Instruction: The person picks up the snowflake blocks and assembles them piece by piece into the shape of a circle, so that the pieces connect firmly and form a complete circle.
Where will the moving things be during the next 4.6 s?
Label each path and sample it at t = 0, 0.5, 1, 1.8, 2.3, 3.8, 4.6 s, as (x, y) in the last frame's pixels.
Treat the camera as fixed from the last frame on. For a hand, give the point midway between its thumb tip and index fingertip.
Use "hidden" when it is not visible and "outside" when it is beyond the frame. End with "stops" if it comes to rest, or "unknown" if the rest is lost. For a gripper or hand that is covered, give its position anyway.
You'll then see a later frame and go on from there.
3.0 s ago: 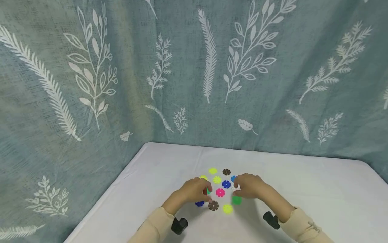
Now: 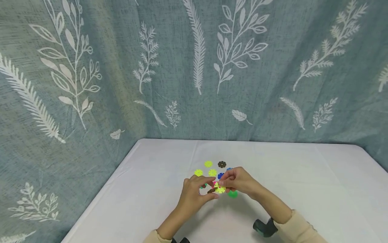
brown snowflake block: (212, 190) (207, 190) (205, 190) (206, 181) (206, 183) (202, 195) (202, 197)
neon yellow snowflake block: (220, 188) (213, 187) (212, 186) (212, 177) (212, 178) (207, 189) (205, 189)
green snowflake block: (233, 194) (233, 194) (234, 193) (221, 177) (220, 177) (212, 182) (210, 183)
left hand: (210, 186) (206, 186) (205, 185) (204, 176) (204, 177) (202, 180) (200, 182)
right hand: (212, 182) (221, 183) (224, 190) (213, 177) (211, 177) (225, 174) (218, 175)

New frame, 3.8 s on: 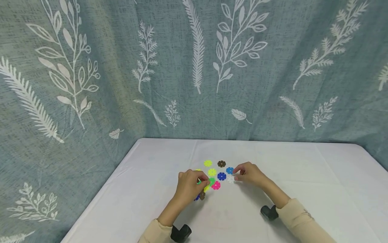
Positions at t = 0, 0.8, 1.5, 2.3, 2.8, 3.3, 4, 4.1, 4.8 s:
brown snowflake block: (202, 195) (201, 197) (203, 203) (205, 211) (202, 212) (203, 211) (207, 206) stops
neon yellow snowflake block: (206, 188) (205, 189) (205, 194) (205, 199) (201, 201) stops
green snowflake block: (212, 182) (210, 183) (213, 184) (210, 192) (206, 193) (205, 191) stops
white snowflake block: (230, 180) (224, 177) (219, 183) (216, 186) (211, 188) (210, 185) (209, 181) (210, 181) (206, 182)
light blue snowflake block: (230, 170) hidden hidden hidden (230, 170) (231, 172) (215, 178) stops
right hand: (225, 173) (218, 175) (211, 178) (209, 176) (223, 166) (223, 168) (208, 177) stops

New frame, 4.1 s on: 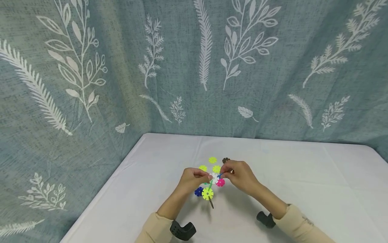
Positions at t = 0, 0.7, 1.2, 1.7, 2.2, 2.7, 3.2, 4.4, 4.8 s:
brown snowflake block: (212, 204) (210, 204) (204, 208) (201, 208) (205, 208) (206, 208) (205, 209) (206, 209) (203, 214)
neon yellow snowflake block: (208, 194) (206, 195) (202, 200) (198, 199) (201, 200) (202, 201) (202, 201) (203, 202) (202, 204)
green snowflake block: (210, 185) (208, 186) (204, 192) (200, 192) (201, 191) (202, 192) (202, 192) (203, 193) (204, 197)
white snowflake block: (214, 178) (211, 179) (203, 179) (197, 179) (195, 178) (196, 178) hidden hidden hidden
light blue snowflake block: (219, 176) (218, 175) (214, 177) (209, 178) (207, 177) (209, 177) (209, 177) (210, 177) (210, 180)
dark blue snowflake block: (226, 174) (226, 174) (226, 174) (226, 174) (223, 174) (218, 174) (218, 173) (217, 173) (216, 178)

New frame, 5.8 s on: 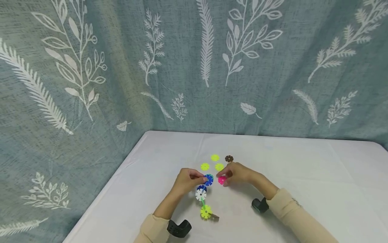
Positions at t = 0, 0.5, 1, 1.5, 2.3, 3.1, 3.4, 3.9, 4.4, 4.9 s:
brown snowflake block: (215, 217) (215, 216) (217, 217) (217, 221) (212, 223) (202, 221) (204, 221) (206, 224) (209, 228) (216, 224)
neon yellow snowflake block: (206, 212) (206, 212) (208, 211) (208, 216) (203, 219) (193, 220) (195, 219) (197, 220) (201, 224) (207, 225)
green snowflake block: (203, 202) (204, 202) (205, 202) (205, 207) (200, 210) (188, 212) (190, 211) (194, 211) (196, 216) (199, 219)
white snowflake block: (201, 194) (201, 193) (203, 194) (202, 198) (198, 204) (185, 205) (187, 203) (193, 204) (192, 207) (193, 213)
light blue snowflake block: (204, 187) (204, 186) (205, 186) (205, 189) hidden (186, 197) (189, 195) (192, 197) (194, 199) (192, 204)
dark blue snowflake block: (209, 180) (208, 179) (209, 178) (209, 182) (202, 188) (188, 189) (191, 187) (196, 185) (197, 190) (191, 194)
pink snowflake block: (222, 180) (224, 180) (218, 176) (215, 178) (206, 180) (193, 181) (196, 180) (203, 181) (203, 185) (196, 187)
dark blue snowflake block: (201, 188) (201, 188) (201, 188) (201, 188) hidden (202, 190) (208, 178) (209, 178) (209, 182) (201, 181)
left hand: (198, 177) (199, 176) (199, 176) (199, 179) (198, 181) (182, 182) (186, 181) (194, 180) (196, 180) (190, 180)
right hand: (212, 178) (216, 178) (210, 175) (206, 177) (201, 178) (195, 186) (201, 173) (202, 173) (202, 177) (203, 173)

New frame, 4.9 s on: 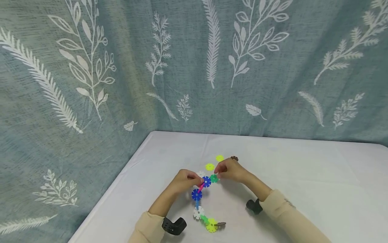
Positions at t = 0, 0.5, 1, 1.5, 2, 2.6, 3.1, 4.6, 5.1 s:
brown snowflake block: (221, 224) (218, 222) (224, 218) (228, 216) (228, 217) (232, 215) (227, 209) (235, 214) (239, 216)
neon yellow snowflake block: (212, 225) (210, 223) (215, 218) (219, 219) (219, 219) (224, 220) (220, 216) (227, 219) (232, 221)
green snowflake block: (204, 219) (202, 218) (208, 214) (211, 214) (211, 214) (215, 219) (211, 216) (218, 218) (223, 221)
white snowflake block: (198, 213) (196, 211) (201, 209) (203, 209) (204, 209) (207, 217) (203, 216) (210, 216) (214, 220)
light blue snowflake block: (197, 204) (195, 203) (199, 201) (201, 201) (201, 202) (203, 209) (199, 210) (206, 208) (209, 213)
dark blue snowflake block: (196, 194) (194, 193) (197, 192) (198, 192) (199, 192) (199, 201) (193, 202) (201, 200) (203, 205)
pink snowflake block: (201, 188) (198, 186) (200, 184) (201, 184) (202, 184) (200, 192) (193, 194) (202, 192) (203, 196)
dark blue snowflake block: (206, 182) (203, 180) (205, 177) (205, 177) (206, 177) (201, 184) (195, 187) (204, 183) (204, 188)
teal green snowflake block: (214, 178) (213, 180) (214, 177) (213, 175) (213, 175) (206, 180) (199, 179) (210, 177) (210, 182)
white snowflake block: (201, 174) (201, 174) (201, 174) (201, 174) (201, 174) (201, 174) (201, 174) (216, 174) (213, 177)
left hand: (195, 180) (192, 179) (194, 176) (195, 175) (195, 176) (193, 178) (191, 180) (202, 177) (201, 175)
right hand: (207, 174) (207, 178) (208, 175) (207, 174) (207, 174) (201, 178) (196, 174) (209, 170) (207, 172)

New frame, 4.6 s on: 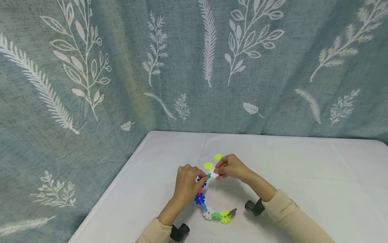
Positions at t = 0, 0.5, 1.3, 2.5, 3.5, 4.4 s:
brown snowflake block: (233, 212) (237, 214) (232, 208) (234, 207) (242, 198) (240, 196)
neon yellow snowflake block: (225, 217) (230, 219) (228, 217) (230, 215) (240, 207) (240, 205)
green snowflake block: (216, 216) (221, 219) (220, 220) (222, 217) (234, 213) (234, 212)
white snowflake block: (208, 214) (212, 219) (212, 223) (213, 219) (227, 218) (228, 218)
light blue snowflake block: (204, 207) (207, 212) (205, 218) (207, 215) (220, 217) (221, 217)
dark blue snowflake block: (199, 198) (202, 204) (197, 213) (200, 208) (212, 214) (212, 215)
pink snowflake block: (200, 191) (202, 195) (195, 205) (198, 199) (206, 206) (207, 208)
dark blue snowflake block: (202, 182) (202, 187) (193, 196) (196, 190) (202, 199) (202, 201)
teal green snowflake block: (208, 176) (208, 181) (197, 188) (201, 182) (203, 191) (203, 192)
white snowflake block: (214, 173) (211, 176) (200, 182) (204, 176) (206, 184) (204, 184)
neon yellow snowflake block: (209, 165) (209, 165) (207, 166) (211, 174) (211, 176) (209, 178)
left hand: (200, 176) (199, 174) (190, 178) (194, 175) (201, 176) (202, 178)
right hand: (207, 169) (205, 171) (199, 164) (206, 172) (202, 175) (215, 164)

